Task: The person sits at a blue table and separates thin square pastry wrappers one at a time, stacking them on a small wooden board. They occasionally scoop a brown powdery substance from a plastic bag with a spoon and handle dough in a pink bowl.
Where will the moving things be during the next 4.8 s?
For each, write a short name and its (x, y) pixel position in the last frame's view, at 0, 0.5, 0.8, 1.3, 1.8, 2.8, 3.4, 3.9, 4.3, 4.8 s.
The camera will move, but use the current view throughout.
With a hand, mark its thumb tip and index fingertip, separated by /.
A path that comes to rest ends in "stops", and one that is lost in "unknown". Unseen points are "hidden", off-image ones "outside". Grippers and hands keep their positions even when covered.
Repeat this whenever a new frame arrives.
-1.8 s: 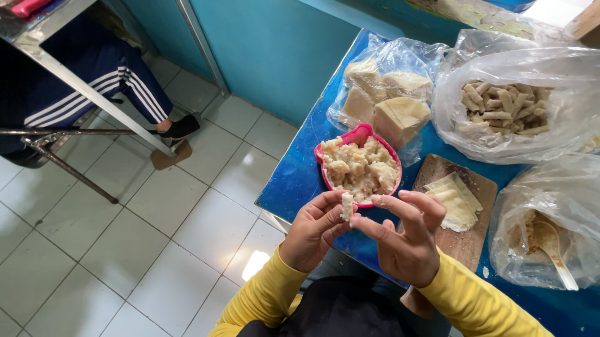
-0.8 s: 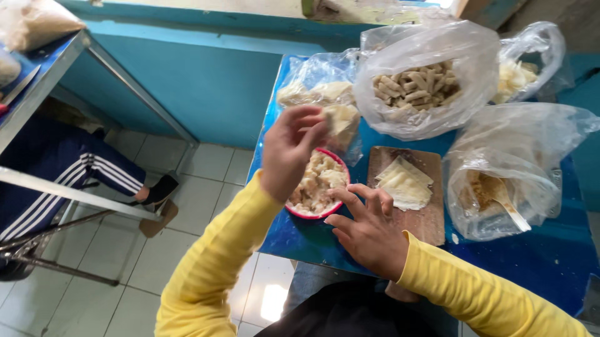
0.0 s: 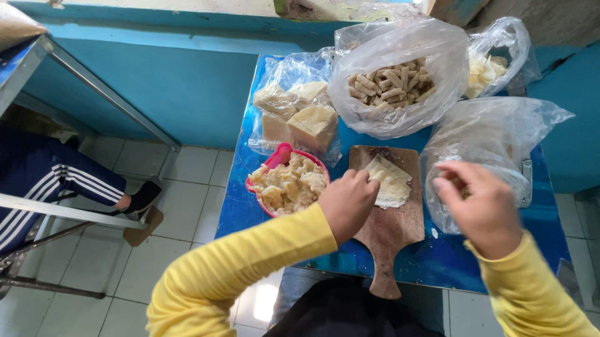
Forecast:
white plastic spoon: (483, 197) (486, 200) (487, 191) (487, 185) (493, 188) (492, 189) (507, 199) (423, 206) (409, 209) (487, 201)
thin square pastry wrapper: (387, 182) (388, 182) (387, 182) (393, 186) (412, 211) (392, 214) (392, 209) (390, 192) (390, 192) (394, 192)
left hand: (363, 198)/(368, 189) (364, 175)/(361, 169) (368, 173)/(366, 160) (381, 170)/(384, 151) (399, 200)/(397, 170) (365, 229)/(375, 208) (404, 288)/(394, 224) (372, 219)/(369, 201) (373, 211)/(367, 209) (381, 209)/(381, 196)
right hand: (439, 183)/(441, 165) (483, 211)/(506, 198) (485, 202)/(504, 189) (490, 186)/(491, 178) (503, 188)/(496, 181) (522, 189)/(508, 186) (549, 204)/(531, 200) (451, 215)/(441, 209) (426, 231)/(416, 218) (483, 211)/(491, 197)

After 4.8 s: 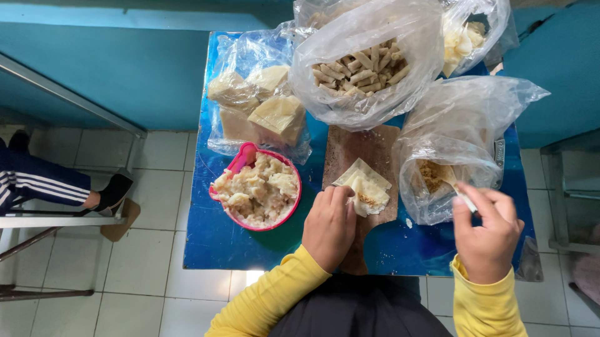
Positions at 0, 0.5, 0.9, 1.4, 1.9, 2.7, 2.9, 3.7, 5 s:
left hand: (351, 205)/(350, 192) (358, 207)/(355, 184) (356, 203)/(360, 182) (361, 203)/(364, 178) (363, 204)/(365, 185) (376, 230)/(364, 205) (373, 219)/(362, 205) (356, 212)/(358, 204) (352, 208)/(354, 203)
right hand: (453, 199)/(461, 184) (382, 210)/(389, 199) (379, 207)/(385, 202) (378, 203)/(386, 183) (373, 204)/(376, 183) (383, 214)/(372, 200) (376, 204)/(372, 197) (371, 214)/(371, 205) (370, 207)/(365, 202)

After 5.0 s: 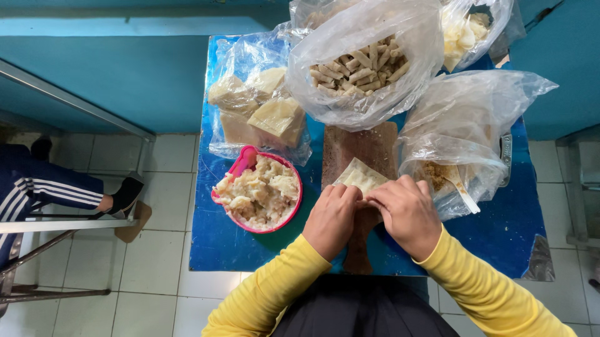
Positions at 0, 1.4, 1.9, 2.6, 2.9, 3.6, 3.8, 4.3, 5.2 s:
white plastic spoon: (462, 189) (462, 189) (462, 189) (462, 189) (462, 189) (462, 189) (462, 189) (462, 189) (469, 171)
thin square pastry wrapper: (361, 180) (357, 180) (355, 175) (365, 159) hidden hidden hidden hidden hidden
thin square pastry wrapper: hidden hidden hidden (359, 186) (359, 186) (364, 185) (364, 185) (365, 186) (350, 195)
left hand: (357, 205)/(358, 200) (351, 198)/(351, 195) (345, 196)/(346, 190) (347, 204)/(344, 189) (340, 202)/(334, 190) (342, 198)/(339, 178) (343, 195)/(337, 177) (347, 191)/(345, 177) (413, 213)/(424, 187)
right hand: (374, 204)/(370, 200) (370, 191)/(362, 185) (370, 189)/(357, 180) (375, 160)/(375, 152) (409, 126)/(407, 100) (411, 191)/(415, 177) (414, 180)/(416, 167) (460, 186)/(485, 178) (474, 174)/(472, 167)

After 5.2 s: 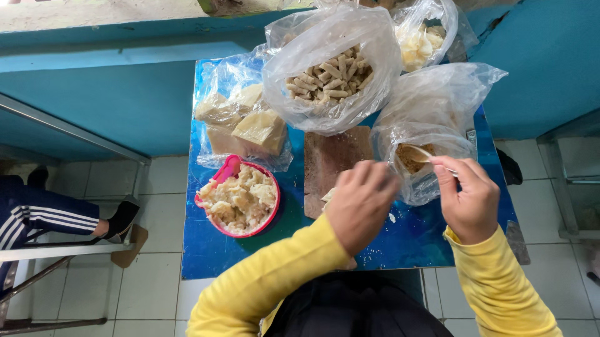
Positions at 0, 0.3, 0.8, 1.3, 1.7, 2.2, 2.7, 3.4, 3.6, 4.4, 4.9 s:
white plastic spoon: (429, 160) (448, 164) (444, 161) (435, 166) (441, 163) (372, 198) (352, 209) (413, 173) stops
thin square pastry wrapper: (329, 196) (329, 196) (355, 200) (354, 200) (347, 198) (345, 197) (344, 197) (348, 196) (346, 196) (342, 195) (341, 189)
left hand: (387, 205)/(394, 180) (393, 181)/(385, 178) (342, 199)/(338, 184) (338, 202)/(338, 187) (333, 202)/(331, 169) (324, 208)/(315, 199) (325, 209)/(320, 203) (336, 207)/(336, 189) (336, 208)/(335, 190) (331, 217)/(336, 205) (335, 210)/(335, 205)
right hand: (438, 164)/(436, 159) (460, 162)/(455, 159) (463, 157)/(455, 157) (455, 164)/(450, 163) (474, 164)/(466, 161) (400, 199)/(393, 194) (376, 230)/(359, 218) (385, 206)/(387, 196) (361, 213)/(366, 209) (353, 219)/(348, 204) (349, 205)/(352, 200)

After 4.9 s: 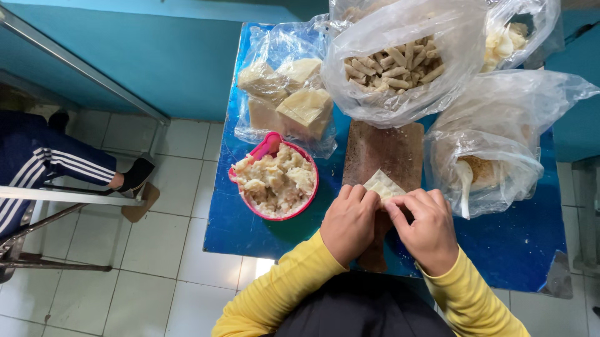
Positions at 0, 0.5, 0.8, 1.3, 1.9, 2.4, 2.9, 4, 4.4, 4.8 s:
thin square pastry wrapper: (382, 188) (382, 186) (382, 185) (382, 184) (385, 184) (383, 184) (380, 185) (375, 180) (386, 182) (381, 74)
left hand: (374, 210)/(374, 205) (373, 208)/(376, 202) (371, 209)/(374, 203) (373, 208)/(373, 202) (369, 203)/(376, 190) (368, 204)/(372, 195) (364, 199)/(369, 192) (363, 187)/(363, 182) (359, 191)/(356, 188) (366, 194)/(371, 181)
right hand: (388, 207)/(393, 202) (392, 207)/(386, 198) (391, 206)/(386, 199) (390, 206)/(387, 198) (393, 197)/(390, 190) (390, 204)/(385, 192) (388, 198)/(383, 190) (388, 191)/(378, 175) (394, 175)/(392, 165) (469, 168)/(466, 155)

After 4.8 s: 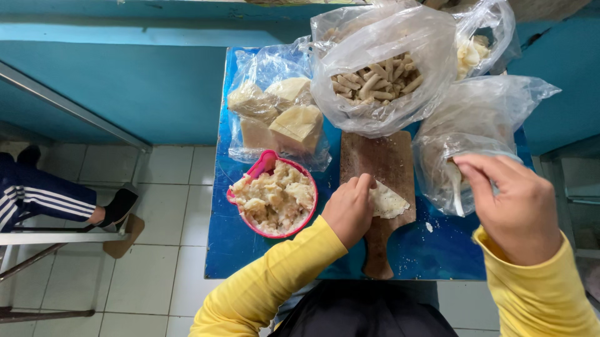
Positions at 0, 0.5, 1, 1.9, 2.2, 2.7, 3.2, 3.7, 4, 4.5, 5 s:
white plastic spoon: (456, 185) (454, 184) (472, 168) (432, 204) (397, 206) (418, 208) (462, 177) stops
thin pastry wrapper: (387, 200) (405, 210) (389, 206) (386, 209) (384, 208) (389, 209) (393, 209) (386, 218) (386, 224) stops
left hand: (368, 200)/(371, 187) (394, 208)/(400, 190) (363, 205)/(374, 178) (360, 213)/(362, 186) (357, 215)/(354, 187) (362, 212)/(357, 182) (372, 213)/(369, 180) (370, 218)/(372, 190) (369, 214)/(373, 191) (369, 217)/(373, 193) (373, 218)/(377, 205)
right hand: (465, 165)/(461, 153) (462, 207)/(450, 193) (497, 164)/(491, 163) (472, 205)/(463, 200) (424, 210)/(421, 205) (445, 228)/(443, 226) (440, 203)/(456, 194) (390, 210)/(397, 208) (388, 207)/(397, 187) (386, 209)/(404, 186) (380, 213)/(392, 190)

